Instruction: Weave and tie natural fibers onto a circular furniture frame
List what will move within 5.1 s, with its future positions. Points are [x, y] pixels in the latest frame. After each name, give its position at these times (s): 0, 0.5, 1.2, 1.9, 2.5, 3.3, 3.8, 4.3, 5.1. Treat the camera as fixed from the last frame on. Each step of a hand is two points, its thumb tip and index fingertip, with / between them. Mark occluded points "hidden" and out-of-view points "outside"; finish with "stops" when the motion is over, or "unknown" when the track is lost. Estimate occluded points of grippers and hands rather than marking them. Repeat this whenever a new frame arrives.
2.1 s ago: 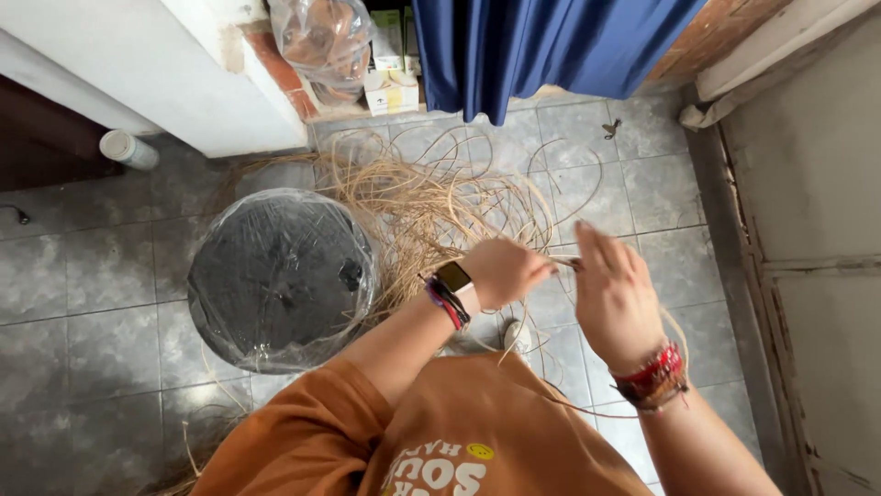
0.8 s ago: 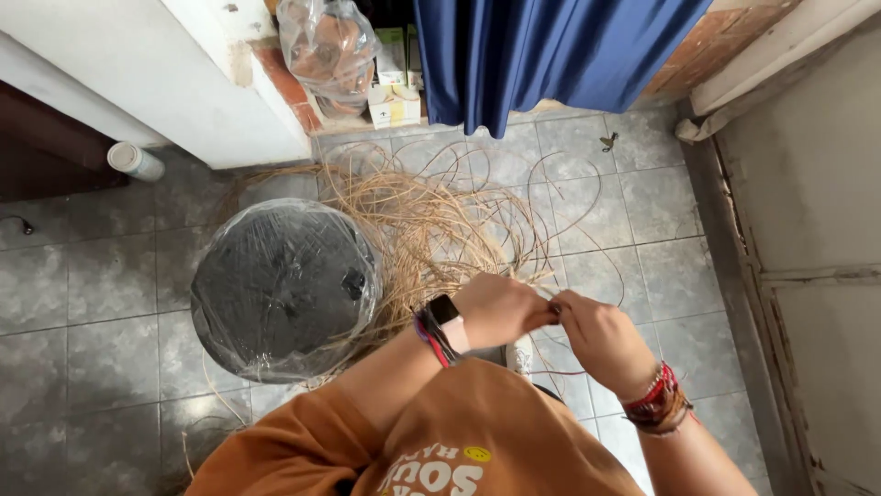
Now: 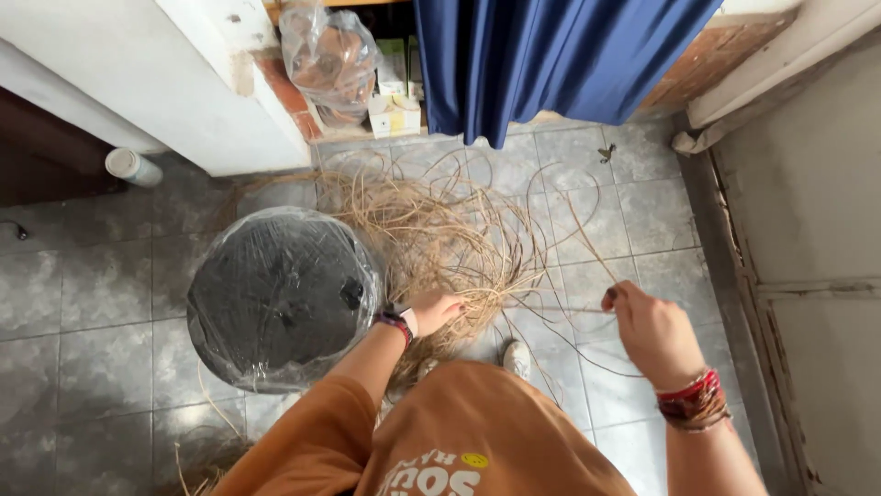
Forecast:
long tan fiber strand: [551, 309] [535, 300] [547, 302] [562, 293] [582, 304] [576, 328] [629, 315] [691, 313] [709, 310]
left hand: [461, 310]/[463, 309] [507, 311]/[510, 309] [538, 307]/[526, 315] [494, 283]/[501, 282] [493, 270]/[498, 266] [558, 303]/[575, 286] [617, 309]/[629, 314] [560, 260]/[565, 249] [561, 306]/[546, 300]
right hand: [611, 302]/[610, 303] [569, 306]/[559, 304] [565, 308]/[555, 301] [638, 308]/[618, 303] [633, 328]/[613, 324] [605, 363]/[570, 368] [647, 342]/[612, 366] [782, 350]/[765, 357] [854, 344]/[844, 355]

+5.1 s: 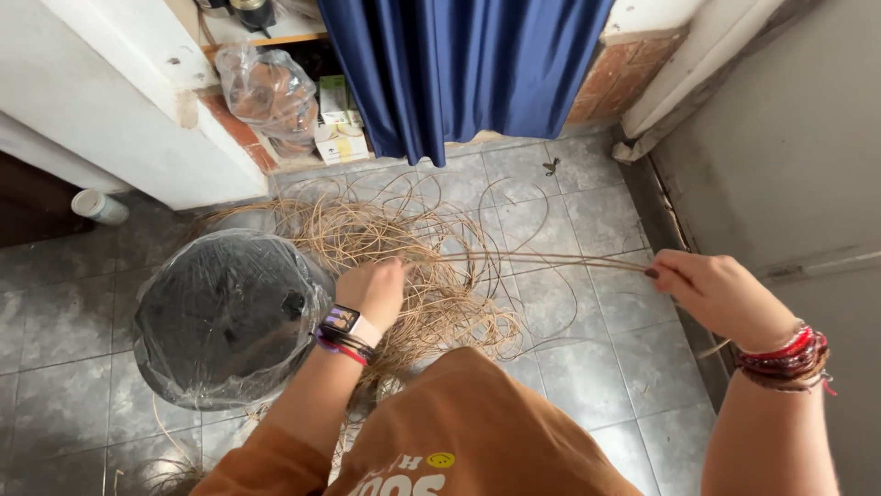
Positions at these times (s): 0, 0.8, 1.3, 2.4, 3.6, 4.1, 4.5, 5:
long tan fiber strand: [537, 258] [418, 256] [367, 313] [263, 483] outside outside outside outside
left hand: [415, 269]/[406, 266] [344, 384]/[351, 369] [330, 387]/[335, 385] outside outside outside outside outside
right hand: [654, 274]/[653, 287] [485, 149]/[500, 156] [404, 264]/[420, 257] [265, 442]/[279, 419] outside outside outside outside

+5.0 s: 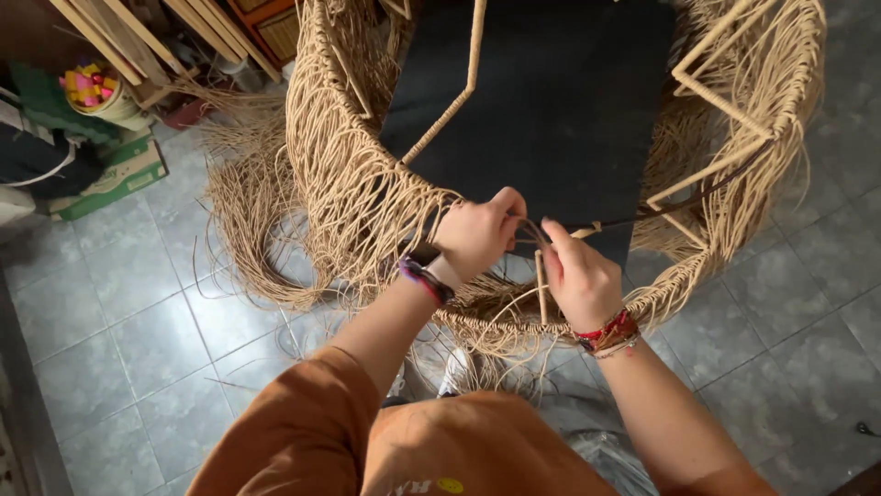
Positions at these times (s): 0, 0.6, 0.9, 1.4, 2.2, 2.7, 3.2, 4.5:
long tan fiber strand: [529, 229] [489, 242] [481, 244] [479, 246] [464, 257] [470, 257] [454, 237] [429, 225]
left hand: [520, 224]/[518, 215] [502, 284]/[496, 289] [482, 306]/[487, 311] [502, 319]/[503, 321] [488, 347]/[479, 357] [476, 354]/[479, 357] [470, 294]/[486, 311] [443, 257]/[445, 252]
right hand: [543, 246]/[536, 233] [506, 271]/[503, 263] [502, 261]/[501, 260] [499, 259]/[501, 255] [486, 262]/[480, 258] [483, 262]/[468, 258] [474, 259]/[462, 251] [463, 261]/[447, 262]

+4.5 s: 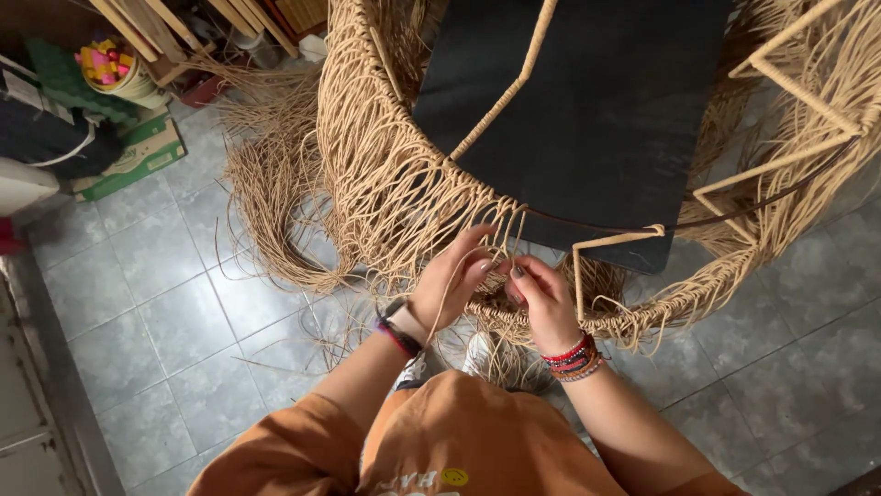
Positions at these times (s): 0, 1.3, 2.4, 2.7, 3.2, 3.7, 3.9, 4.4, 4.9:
long tan fiber strand: [501, 241] [509, 224] [447, 227] [439, 230] hidden hidden hidden hidden hidden
left hand: [495, 262]/[495, 255] [492, 238]/[506, 245] [405, 267]/[404, 265] [348, 266]/[361, 259] [500, 453]/[517, 461] outside outside outside outside
right hand: [516, 267]/[499, 267] [525, 296]/[507, 295] [508, 201]/[523, 198] [511, 241]/[529, 204] [510, 468]/[536, 452] outside outside outside outside

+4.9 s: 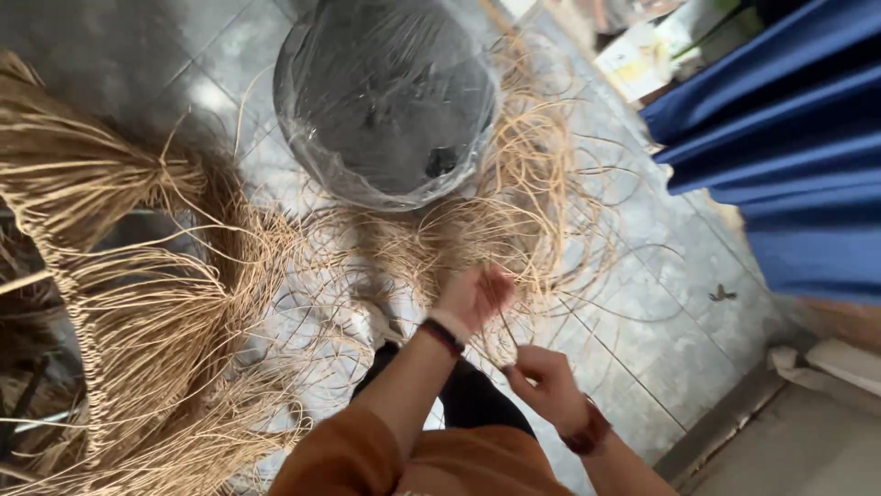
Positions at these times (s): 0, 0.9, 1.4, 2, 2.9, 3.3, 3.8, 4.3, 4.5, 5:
tangled tan fiber strands: [504, 324] [625, 419] [618, 371] [608, 427] [689, 459] [688, 445] [697, 422] [674, 391] [660, 387] [704, 299]
left hand: [496, 267]/[497, 270] [620, 287]/[641, 298] [597, 439]/[597, 424] [566, 487]/[556, 492] [588, 320]/[565, 336] [666, 444]/[656, 443] [684, 390]/[661, 382] [616, 351]/[607, 351] [642, 364]/[643, 361] [635, 308]/[647, 282]
right hand: [506, 363]/[533, 381] [627, 485]/outside [621, 357]/[595, 369] [658, 337]/[626, 324] outside [701, 479]/[671, 482] [736, 484]/[725, 440] [734, 448]/[708, 455] [698, 423]/[682, 404] [779, 324]/[739, 334]

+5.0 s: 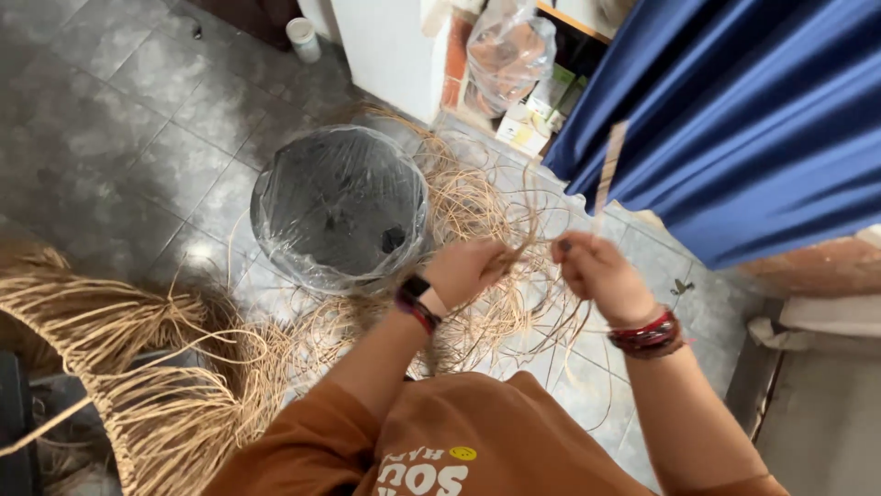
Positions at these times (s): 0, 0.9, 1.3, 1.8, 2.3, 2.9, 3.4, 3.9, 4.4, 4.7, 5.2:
tangled tan fiber strands: [534, 251] [438, 140] [451, 186] [460, 207] [456, 212] [457, 231] [461, 228] [467, 233] [462, 243] [453, 245] [458, 239]
left hand: [503, 273]/[506, 255] [409, 127]/[418, 123] [403, 167]/[418, 163] [407, 162]/[413, 162] [417, 194]/[432, 180] [422, 185]/[423, 195] [382, 196]/[363, 203] [409, 198]/[411, 203] [431, 247]/[430, 242] [396, 197]/[397, 195] [432, 228]/[430, 228]
right hand: [566, 247]/[550, 261] [456, 154]/[449, 161] [497, 196]/[480, 210] [510, 248]/[497, 254] [504, 223]/[486, 234] [529, 261]/[514, 265] [558, 281]/[537, 286] [541, 297]/[530, 308] [478, 264]/[468, 269] [532, 311]/[528, 321] [470, 270]/[466, 270]

